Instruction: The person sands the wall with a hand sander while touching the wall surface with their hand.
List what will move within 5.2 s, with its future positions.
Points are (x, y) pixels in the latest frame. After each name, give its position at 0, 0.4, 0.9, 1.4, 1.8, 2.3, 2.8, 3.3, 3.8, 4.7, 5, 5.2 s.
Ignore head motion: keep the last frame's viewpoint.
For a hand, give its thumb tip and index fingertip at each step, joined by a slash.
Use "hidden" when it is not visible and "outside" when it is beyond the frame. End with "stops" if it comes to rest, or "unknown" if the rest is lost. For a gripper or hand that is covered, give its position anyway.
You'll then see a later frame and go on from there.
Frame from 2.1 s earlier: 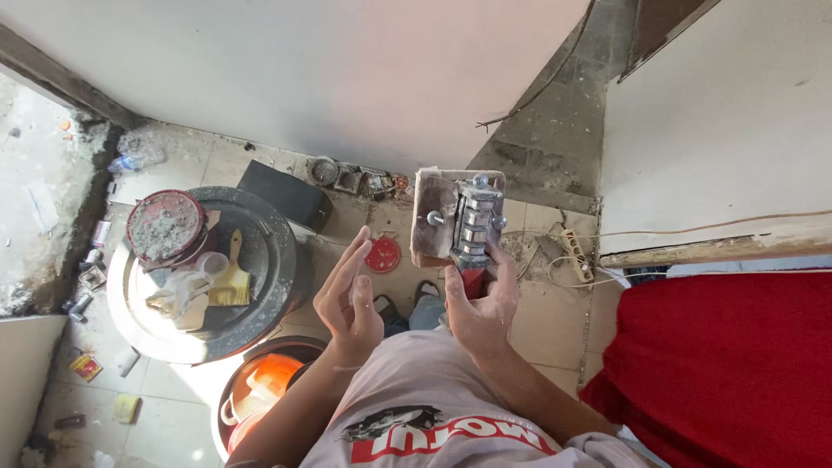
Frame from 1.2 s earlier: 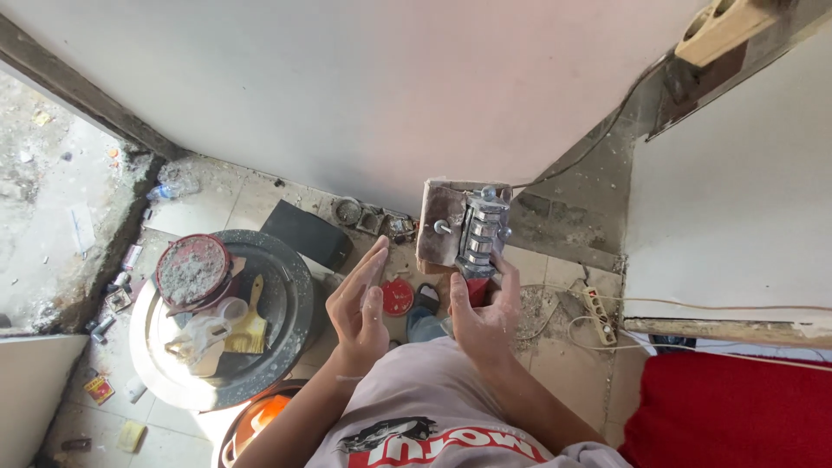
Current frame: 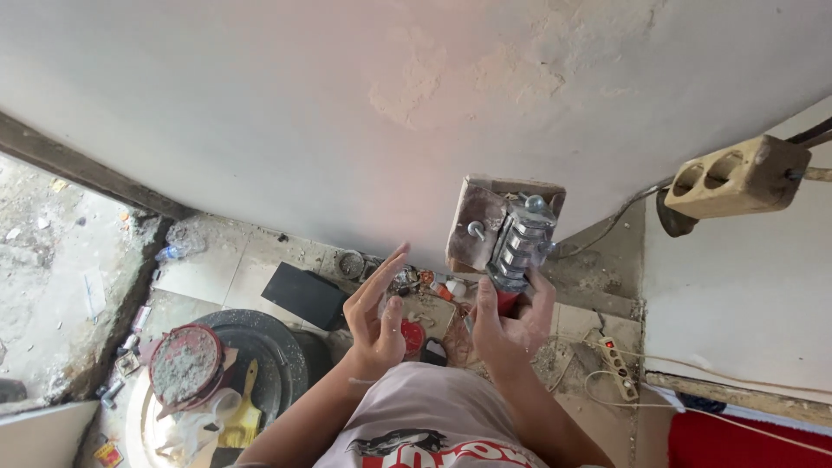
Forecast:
hand sander with metal clamp and red handle: (510, 233) (557, 218) (648, 226) (740, 194) (753, 190) (739, 173) (767, 161) (797, 153) (821, 143) (731, 181) (699, 197) (814, 172)
left hand: (396, 293)/(401, 255) (421, 245)/(435, 204) (515, 219)/(542, 176) (672, 161)/(711, 103) (657, 149)/(687, 74) (636, 161)/(684, 78) (635, 156)/(686, 73) (629, 155)/(669, 75) (624, 156)/(661, 76) (633, 155)/(682, 76) (624, 157)/(679, 77) (630, 147)/(683, 70)
right hand: (484, 285)/(521, 262) (514, 264)/(567, 255) (588, 258)/(651, 259) (664, 225)/(747, 225) (675, 216)/(744, 219) (665, 206)/(758, 208) (679, 197)/(772, 202) (699, 200)/(808, 209) (708, 202)/(817, 212) (640, 201)/(735, 225) (629, 205)/(700, 221) (704, 197)/(799, 225)

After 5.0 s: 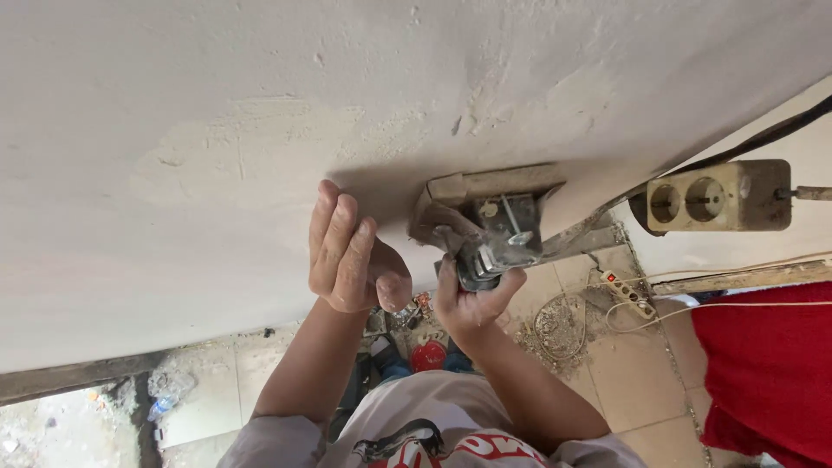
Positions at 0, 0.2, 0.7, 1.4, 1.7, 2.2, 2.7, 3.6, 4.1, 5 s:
hand sander with metal clamp and red handle: (489, 221) (538, 173) (554, 158) (482, 214) (538, 165) (538, 178) (507, 195) (548, 167) (547, 177) (610, 138)
left hand: (377, 273)/(360, 212) (376, 263)/(360, 204) (382, 278)/(375, 215) (378, 279)/(370, 216) (377, 273)/(366, 211) (385, 279)/(372, 224) (384, 279)/(377, 223) (378, 267)/(374, 204) (420, 189)/(439, 126) (434, 142)/(402, 52)
right hand: (448, 253)/(498, 243) (483, 229)/(553, 220) (484, 232)/(555, 218) (437, 252)/(498, 238) (473, 233)/(550, 220) (474, 231)/(554, 224) (447, 239)/(525, 226) (487, 226)/(579, 217) (491, 225)/(569, 213) (533, 196)/(632, 173)

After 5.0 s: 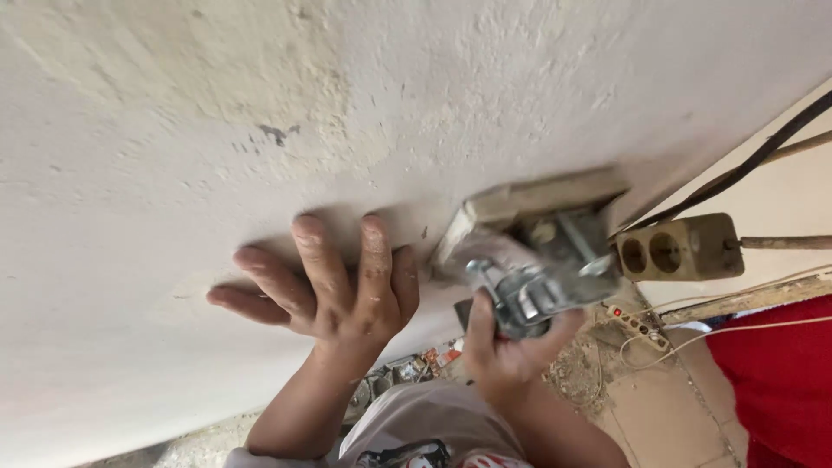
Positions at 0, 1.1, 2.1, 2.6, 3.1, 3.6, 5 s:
hand sander with metal clamp and red handle: (533, 247) (518, 260) (541, 241) (543, 232) (548, 232) (543, 224) (576, 257)
left hand: (402, 259)/(369, 212) (386, 266)/(366, 230) (375, 273)/(360, 226) (364, 268)/(357, 226) (358, 279)/(362, 230) (352, 275)/(356, 226) (393, 284)/(392, 255)
right hand: (482, 294)/(555, 272) (480, 309)/(547, 289) (490, 304)/(560, 288) (487, 301)/(566, 283) (490, 302)/(561, 284) (482, 298)/(549, 285) (510, 312)/(599, 312)

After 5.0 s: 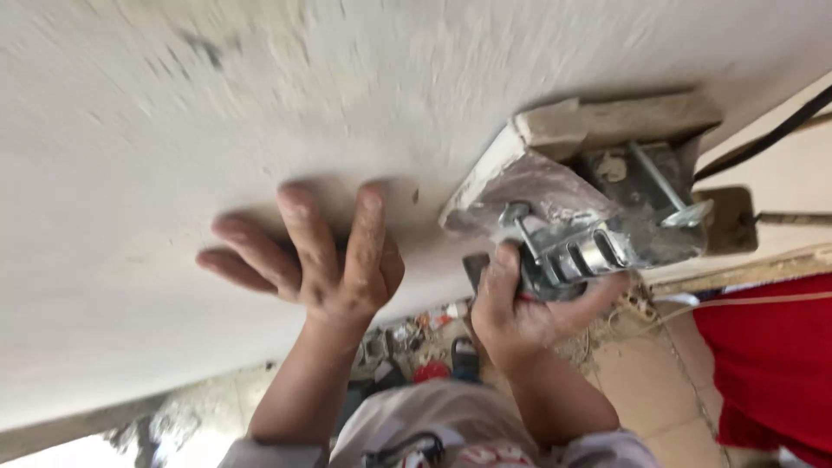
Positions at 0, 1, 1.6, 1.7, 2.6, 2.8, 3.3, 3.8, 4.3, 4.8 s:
hand sander with metal clamp and red handle: (588, 190) (540, 199) (510, 235) (569, 193) (569, 189) (541, 209) (524, 222) (485, 249) stops
left hand: (373, 224)/(368, 185) (359, 222)/(364, 174) (355, 227)/(361, 181) (353, 228)/(352, 181) (349, 236)/(360, 184) (351, 237)/(361, 188) (352, 241)/(362, 191) (356, 245)/(358, 193) stops
right hand: (508, 255)/(611, 253) (481, 260)/(561, 245) (473, 276)/(540, 265) (516, 246)/(589, 235) (511, 256)/(608, 253) (490, 258)/(569, 245) (477, 265)/(539, 254) (448, 278)/(507, 266) stops

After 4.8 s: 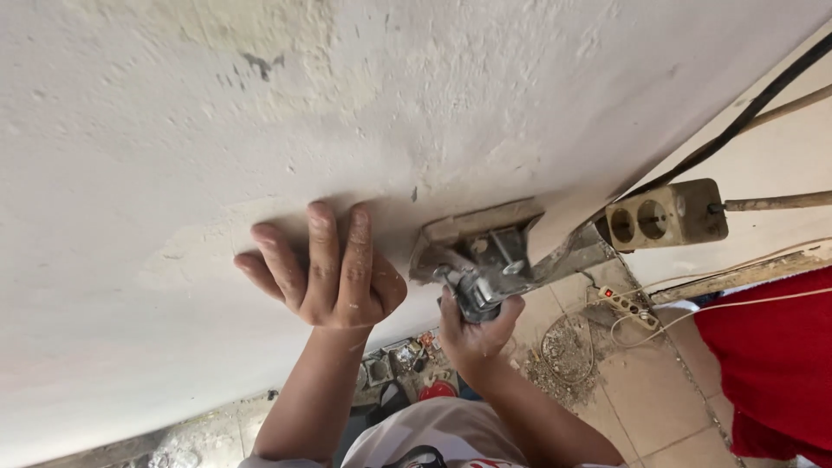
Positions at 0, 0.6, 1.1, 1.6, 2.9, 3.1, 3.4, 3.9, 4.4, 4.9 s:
hand sander with metal clamp and red handle: (478, 254) (503, 231) (518, 209) (530, 202) (526, 207) (507, 230) (549, 184) (535, 186) (525, 197) (515, 216)
right hand: (451, 280)/(503, 264) (471, 269)/(520, 257) (480, 258)/(550, 251) (479, 264)/(542, 252) (475, 270)/(538, 256) (465, 268)/(525, 255) (486, 251)/(555, 241) (482, 259)/(552, 245) (479, 259)/(552, 247) (474, 261)/(536, 248)

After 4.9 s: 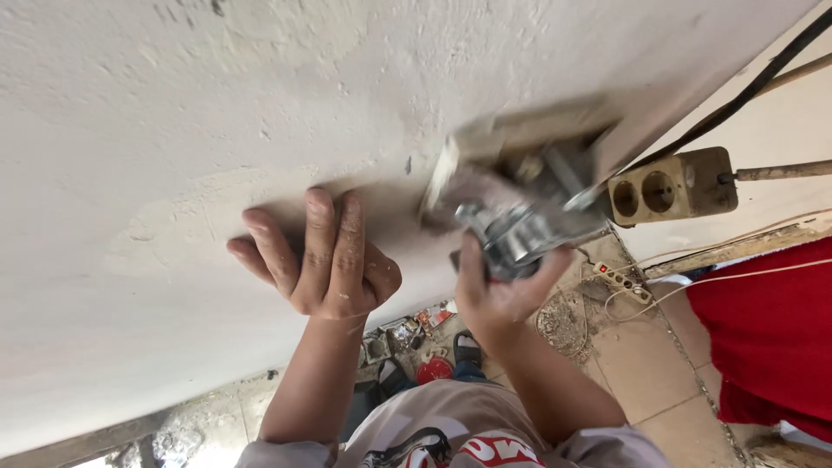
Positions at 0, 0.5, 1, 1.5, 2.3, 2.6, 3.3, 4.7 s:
hand sander with metal clamp and red handle: (520, 189) (506, 214) (488, 218) (487, 222) (495, 209) (556, 152) (489, 217) (472, 216)
left hand: (349, 234)/(350, 190) (356, 244)/(355, 196) (350, 242)/(350, 193) (350, 239)/(354, 193) (348, 238)/(355, 193) (344, 238)/(352, 196) (353, 248)/(363, 205) (339, 249)/(343, 206)
right hand: (477, 238)/(543, 222) (462, 257)/(525, 239) (456, 258)/(520, 230) (451, 260)/(511, 239) (454, 251)/(513, 236) (493, 231)/(562, 217) (449, 257)/(507, 231) (440, 265)/(500, 244)

